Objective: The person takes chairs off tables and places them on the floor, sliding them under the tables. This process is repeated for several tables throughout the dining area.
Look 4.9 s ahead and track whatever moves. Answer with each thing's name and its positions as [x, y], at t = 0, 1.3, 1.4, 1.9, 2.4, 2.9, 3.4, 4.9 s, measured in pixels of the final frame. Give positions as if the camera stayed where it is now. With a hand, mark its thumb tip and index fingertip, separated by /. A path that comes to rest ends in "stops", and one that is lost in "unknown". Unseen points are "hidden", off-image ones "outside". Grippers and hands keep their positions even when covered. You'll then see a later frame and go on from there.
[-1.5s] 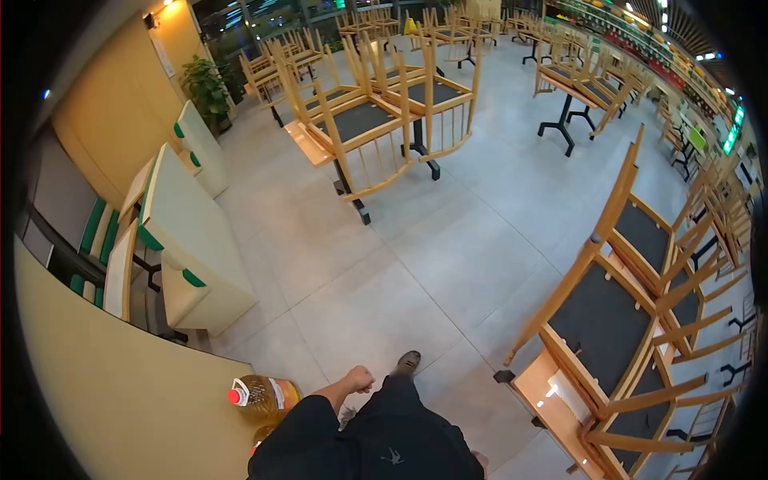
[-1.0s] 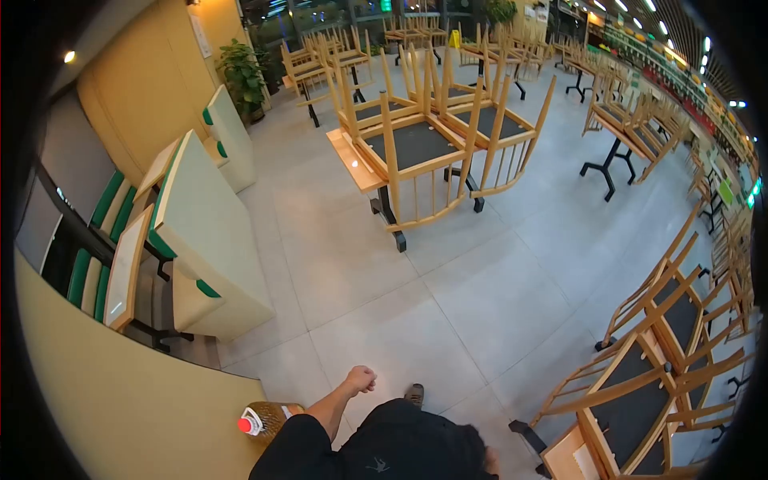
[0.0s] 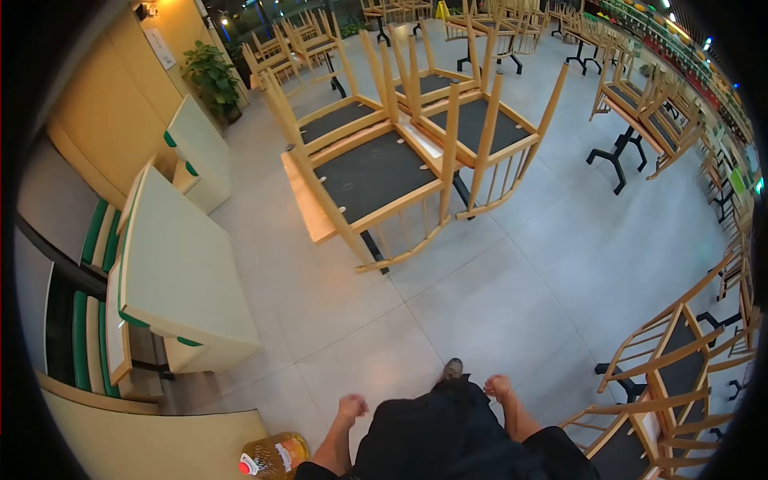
left hand: [363, 397]/[365, 401] [421, 190]/[417, 184] [422, 191]/[416, 184] [458, 129]/[437, 111] [464, 115]/[459, 121] [468, 119]/[452, 110] [385, 260]/[377, 259] [222, 290]/[215, 291]
right hand: [488, 380]/[487, 381] [502, 282]/[500, 283] [503, 273]/[501, 274] [517, 249]/[516, 250] [522, 249]/[521, 250] [512, 237]/[510, 238] [485, 248]/[485, 249] [315, 287]/[318, 290]

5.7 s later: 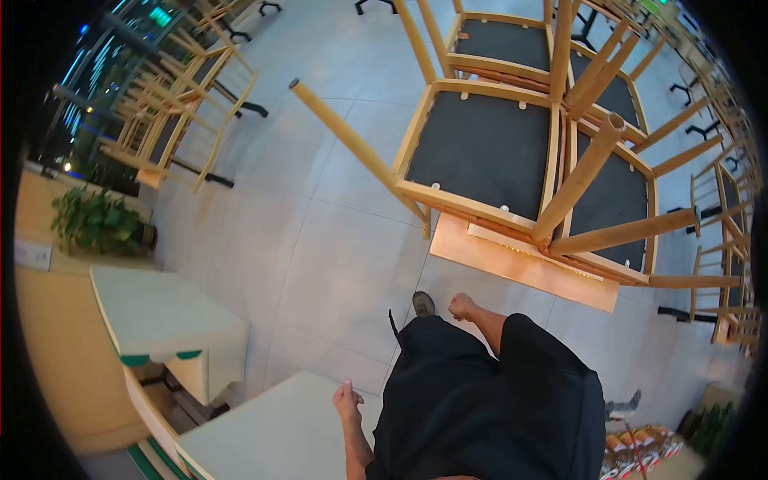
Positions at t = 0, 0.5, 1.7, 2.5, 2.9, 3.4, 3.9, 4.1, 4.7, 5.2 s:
wooden chair with orange seat: [480, 150] [480, 150] [481, 149] [476, 143] [467, 139] [424, 128] [376, 126] [338, 128] [305, 132] [315, 120]
left hand: [348, 380]/[350, 395] [302, 236]/[298, 240] [330, 129]/[324, 117] [330, 119]/[323, 109] [325, 119]/[316, 110] [252, 84]/[253, 80] [191, 62]/[194, 65] [166, 63]/[170, 66] [212, 22]/[208, 31] [291, 15]/[284, 22]
right hand: [458, 316]/[459, 315] [428, 274]/[428, 273] [419, 209]/[411, 202] [414, 200]/[415, 190] [402, 198]/[404, 190] [376, 211]/[372, 205] [337, 232]/[329, 222] [306, 238]/[297, 231] [270, 253]/[278, 254] [260, 182]/[272, 183]

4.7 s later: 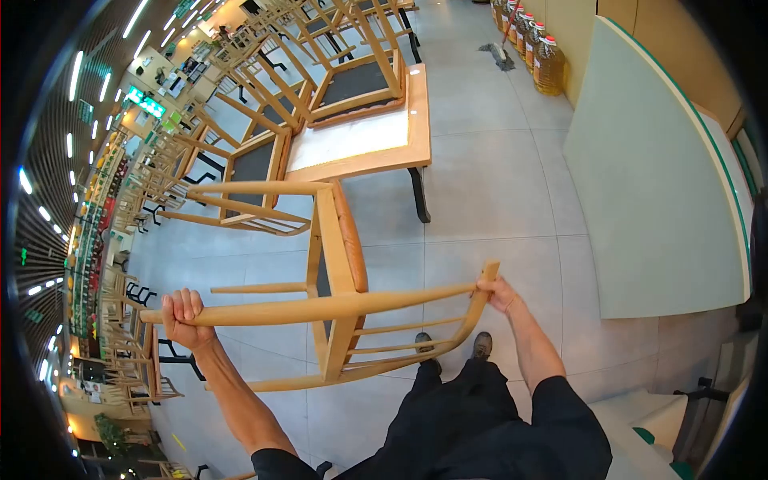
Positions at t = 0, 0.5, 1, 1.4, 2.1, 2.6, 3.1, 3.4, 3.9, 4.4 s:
wooden chair with orange seat: [338, 274] [332, 305] [368, 289] [396, 259] [406, 255] [389, 268] [394, 270] [393, 269] [388, 266] [397, 265]
left hand: [166, 295]/[175, 315] [198, 337]/[203, 347] [281, 350]/[292, 349] [330, 319]/[339, 321] [345, 303]/[348, 302] [292, 289]/[300, 290] [305, 289]/[309, 291] [305, 291]/[304, 288] [299, 289]/[296, 286] [312, 295]/[310, 294]
right hand: [480, 283]/[479, 279] [395, 242]/[395, 236] [323, 267]/[325, 255] [320, 275]/[321, 261] [320, 280]/[322, 268] [305, 308]/[305, 294] [315, 316]/[322, 303] [427, 316]/[441, 305] [407, 314]/[403, 316] [424, 304]/[424, 304]

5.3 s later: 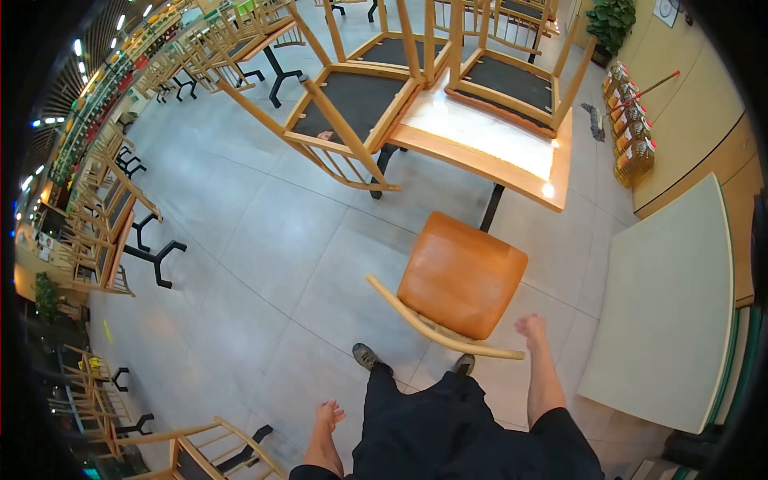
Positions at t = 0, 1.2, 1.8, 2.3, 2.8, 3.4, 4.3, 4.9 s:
wooden chair with orange seat: [350, 107] [350, 107] [353, 105] [355, 101] [348, 96] [308, 98] [203, 187] [248, 173]
left hand: [335, 399]/[332, 401] [327, 97]/[336, 76] [337, 99]/[328, 95] [323, 74]/[308, 81] [292, 64]/[281, 70] [220, 51]/[207, 61] [125, 215]/[128, 218] [214, 227]/[222, 236]
right hand: [526, 318]/[524, 315] [386, 199]/[377, 208] [386, 181]/[375, 190] [392, 180]/[380, 188] [392, 178]/[386, 187] [357, 200]/[361, 205] [222, 131]/[232, 128] [200, 170]/[201, 159]

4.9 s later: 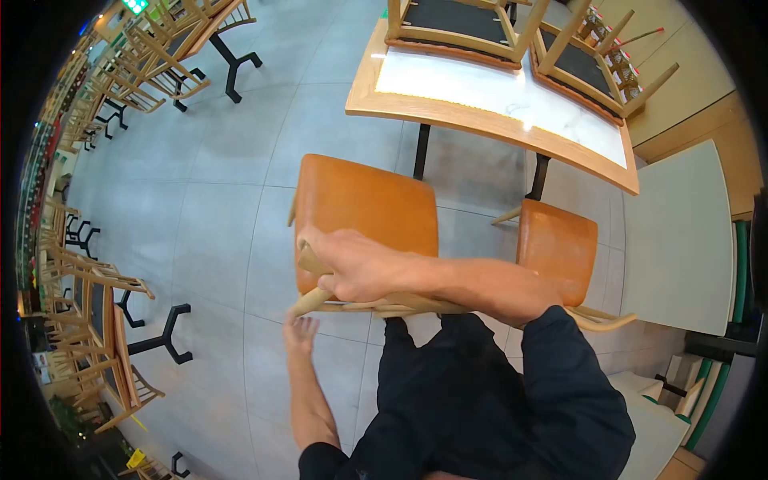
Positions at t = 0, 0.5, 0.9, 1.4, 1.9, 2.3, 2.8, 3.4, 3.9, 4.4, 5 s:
wooden chair with orange seat: [366, 228] [429, 205] [423, 204] [405, 216] [421, 221] [420, 215] [367, 207] [370, 198] [389, 176] stops
left hand: [290, 311]/[298, 312] [365, 271]/[375, 268] [371, 263]/[381, 261] [332, 274]/[340, 267] [355, 284]/[350, 263] [347, 289]/[347, 278] [232, 331]/[237, 333] [220, 264]/[227, 265] [240, 154]/[245, 159] [257, 75]/[258, 82] [318, 11]/[324, 14]
right hand: [329, 277]/[313, 251] [378, 267]/[373, 245] [364, 265]/[358, 248] [325, 268]/[318, 250] [383, 296]/[386, 285] [379, 295]/[380, 281] [389, 259]/[397, 267] [404, 258]/[410, 261] [286, 122]/[291, 122] [328, 75]/[326, 75] [374, 36]/[374, 39]

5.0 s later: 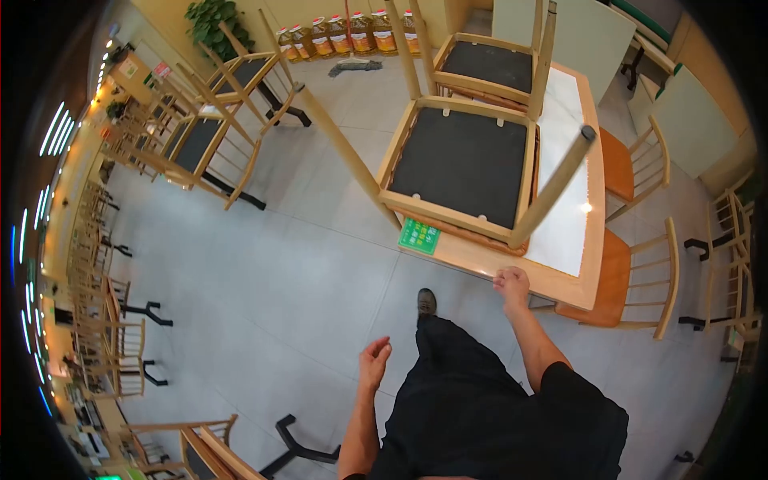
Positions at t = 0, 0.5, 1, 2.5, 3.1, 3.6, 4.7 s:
wooden chair with orange seat: [462, 164] [462, 164] [457, 161] [444, 167] [366, 202] [300, 175] [332, 200]
left hand: [390, 348]/[389, 339] [337, 156]/[328, 124] [346, 135]/[334, 136] [323, 59]/[320, 61] [160, 80]/[162, 92] [133, 74]/[133, 89] [268, 137]/[276, 147]
right hand: [506, 269]/[505, 270] [496, 247]/[499, 245] [485, 234]/[484, 231] [328, 228]/[357, 237] [285, 319]/[296, 347] [259, 321]/[276, 316] [229, 211]/[245, 195]

